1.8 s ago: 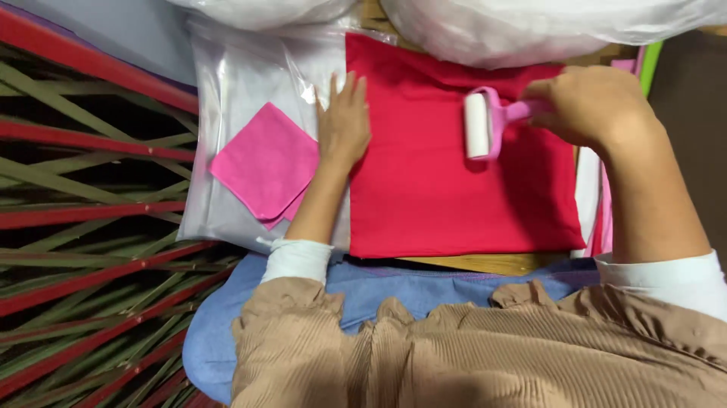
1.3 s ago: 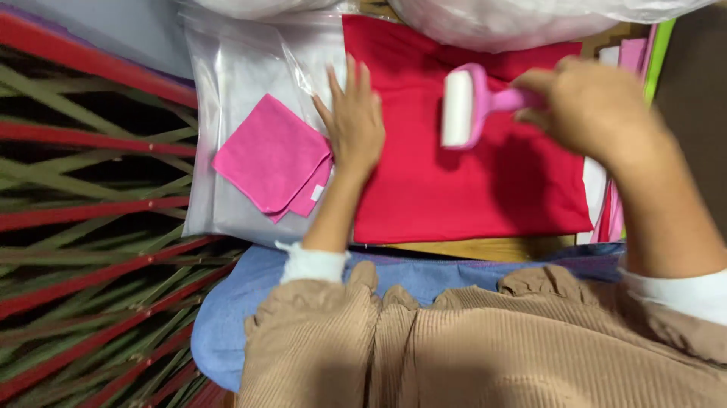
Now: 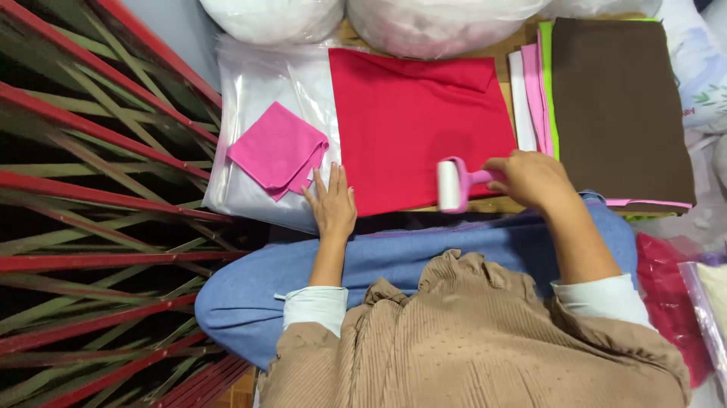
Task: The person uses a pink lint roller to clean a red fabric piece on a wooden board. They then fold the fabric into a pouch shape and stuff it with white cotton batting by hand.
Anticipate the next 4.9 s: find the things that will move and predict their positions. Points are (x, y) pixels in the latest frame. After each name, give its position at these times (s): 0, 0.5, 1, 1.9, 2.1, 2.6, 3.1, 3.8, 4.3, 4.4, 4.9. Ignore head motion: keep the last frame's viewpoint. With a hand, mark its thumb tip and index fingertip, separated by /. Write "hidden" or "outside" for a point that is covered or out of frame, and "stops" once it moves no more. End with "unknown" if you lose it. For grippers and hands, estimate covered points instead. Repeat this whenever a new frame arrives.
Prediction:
pink lint roller: (463, 184) (429, 185) (409, 165) (418, 100) (447, 69) (515, 118) (525, 183) (452, 152) (503, 80) (524, 80) (472, 119)
left hand: (352, 188)/(342, 166) (347, 187)/(338, 165) (357, 177)/(350, 153) (370, 115)/(359, 91) (361, 86)/(344, 63) (380, 158)/(367, 131) (373, 198)/(364, 173) (397, 155)/(383, 128) (371, 93)/(360, 67) (373, 91)/(359, 66) (399, 123)/(386, 99)
right hand: (487, 186)/(484, 169) (461, 192)/(459, 176) (443, 172)/(441, 157) (450, 93)/(449, 76) (478, 67)/(482, 52) (541, 120)/(543, 105) (552, 187)/(550, 171) (498, 149)/(494, 131) (534, 80)/(539, 68) (555, 72)/(559, 54) (521, 111)/(520, 96)

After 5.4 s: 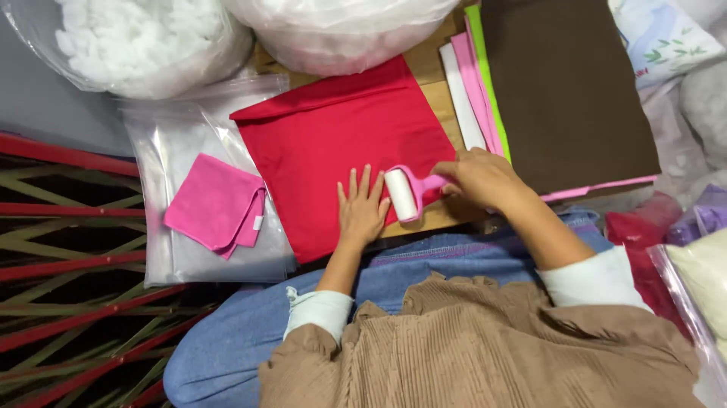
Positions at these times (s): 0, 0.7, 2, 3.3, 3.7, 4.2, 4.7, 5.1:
pink lint roller: (415, 190) (489, 94) stops
red fabric cover: (343, 156) (336, 159) (351, 91) (376, 103) (359, 119) (344, 128) (361, 164) (354, 140)
left hand: (385, 196)/(377, 169) (403, 194)/(397, 190) (349, 140)/(343, 125) (342, 161)/(339, 159) (274, 158)/(271, 156) (250, 156)/(250, 141) (270, 222)/(271, 219) (233, 138)/(230, 125)
right hand: (453, 185)/(447, 167) (430, 185)/(426, 161) (353, 136)/(349, 117) (385, 141)/(389, 140) (478, 92)/(484, 97) (463, 77)/(465, 77) (500, 168)/(499, 169) (488, 99)/(477, 81)

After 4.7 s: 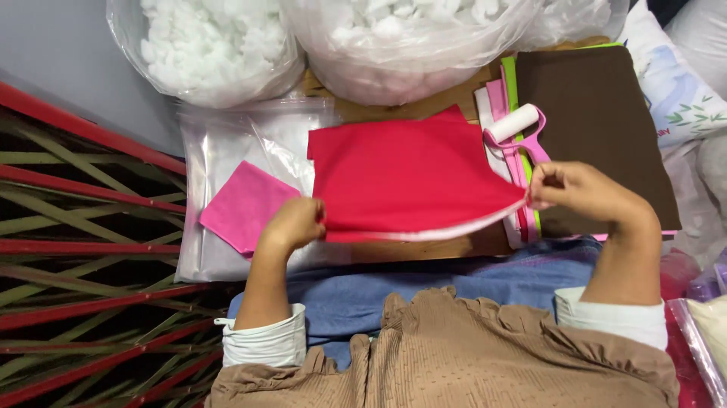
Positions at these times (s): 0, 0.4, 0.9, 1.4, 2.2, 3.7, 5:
red fabric cover: (409, 179) (410, 156) (420, 164) (410, 161) (408, 152) (437, 162) (402, 151)
left hand: (317, 224)/(318, 221) (306, 142)/(308, 130) (320, 234)/(324, 225) (325, 197)/(322, 193) (301, 136)/(316, 132) (364, 164)/(367, 159) (325, 170)/(319, 160)
right hand: (539, 197)/(538, 197) (535, 132)/(525, 116) (534, 212)/(529, 204) (511, 178)/(516, 177) (517, 140)/(517, 130) (516, 162)/(513, 157) (502, 148)/(504, 139)

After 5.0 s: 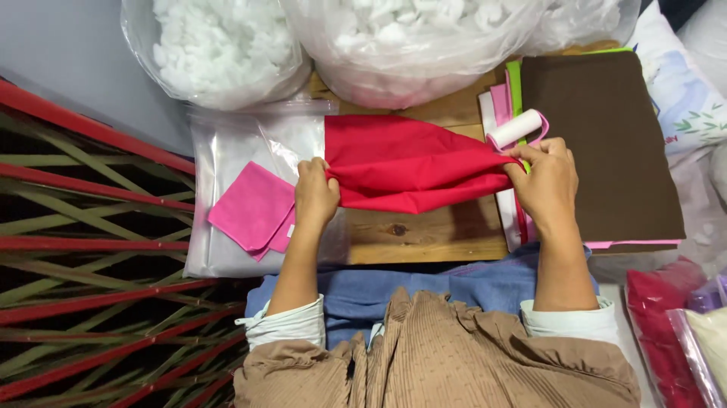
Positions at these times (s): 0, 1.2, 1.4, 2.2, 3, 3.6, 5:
red fabric cover: (409, 164) (432, 174) (434, 168) (411, 166) (429, 179) (420, 136) (422, 172)
left hand: (332, 181)/(327, 171) (356, 175)/(359, 170) (318, 155)/(325, 152) (330, 189)/(324, 176) (337, 161)/(343, 155) (329, 174)/(311, 141) (354, 177)/(349, 168)
right hand: (508, 163)/(510, 155) (514, 157)/(511, 145) (540, 141)/(527, 126) (492, 183)/(494, 170) (519, 155)/(517, 141) (517, 151)/(542, 122) (485, 162)/(479, 161)

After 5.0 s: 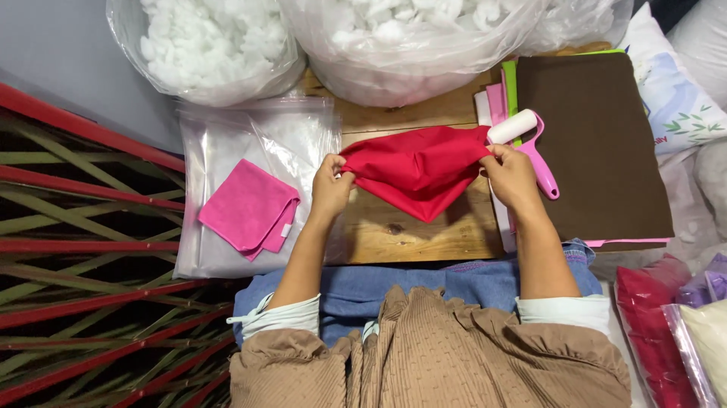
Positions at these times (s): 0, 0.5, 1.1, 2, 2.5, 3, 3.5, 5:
red fabric cover: (418, 168) (435, 169) (426, 169) (429, 186) (421, 156) (407, 154) (419, 171) (416, 166)
left hand: (350, 174)/(345, 164) (337, 165)/(332, 154) (353, 178)/(326, 145) (361, 172)/(367, 167) (306, 145)/(322, 143) (340, 184)/(339, 153) (347, 186)/(344, 149) (308, 153)/(310, 145)
right hand: (481, 157)/(475, 157) (541, 130)/(516, 130) (507, 153)/(521, 133) (489, 149)/(486, 138) (533, 135)/(523, 124) (474, 169)/(476, 130) (501, 147)/(502, 134) (530, 137)/(524, 123)

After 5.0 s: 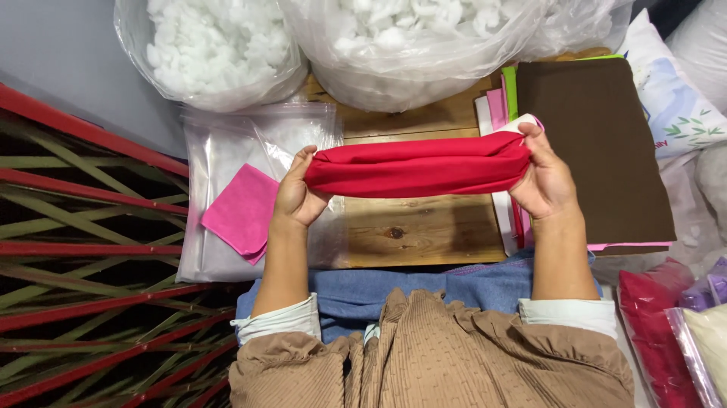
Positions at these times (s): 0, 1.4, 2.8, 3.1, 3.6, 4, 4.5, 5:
red fabric cover: (417, 167) (418, 167) (414, 186) (410, 190) (419, 186) stops
white cotton clump: hidden hidden hidden hidden hidden hidden (414, 105) (397, 183)
white cotton clump: hidden hidden hidden hidden hidden hidden (438, 88) (418, 184)
left hand: (309, 153)/(311, 146) (309, 173)/(314, 158) (372, 210)/(373, 176) (369, 209)/(371, 180) (406, 130)/(402, 111) (391, 7)/(392, 9) (408, 112)/(410, 107) (394, 183)/(395, 167)
right hand: (531, 137)/(525, 124) (521, 161)/(513, 142) (452, 202)/(447, 161) (448, 197)/(444, 163) (436, 127)/(438, 106) (439, 2)/outside (447, 106)/(440, 96) (429, 179)/(424, 166)

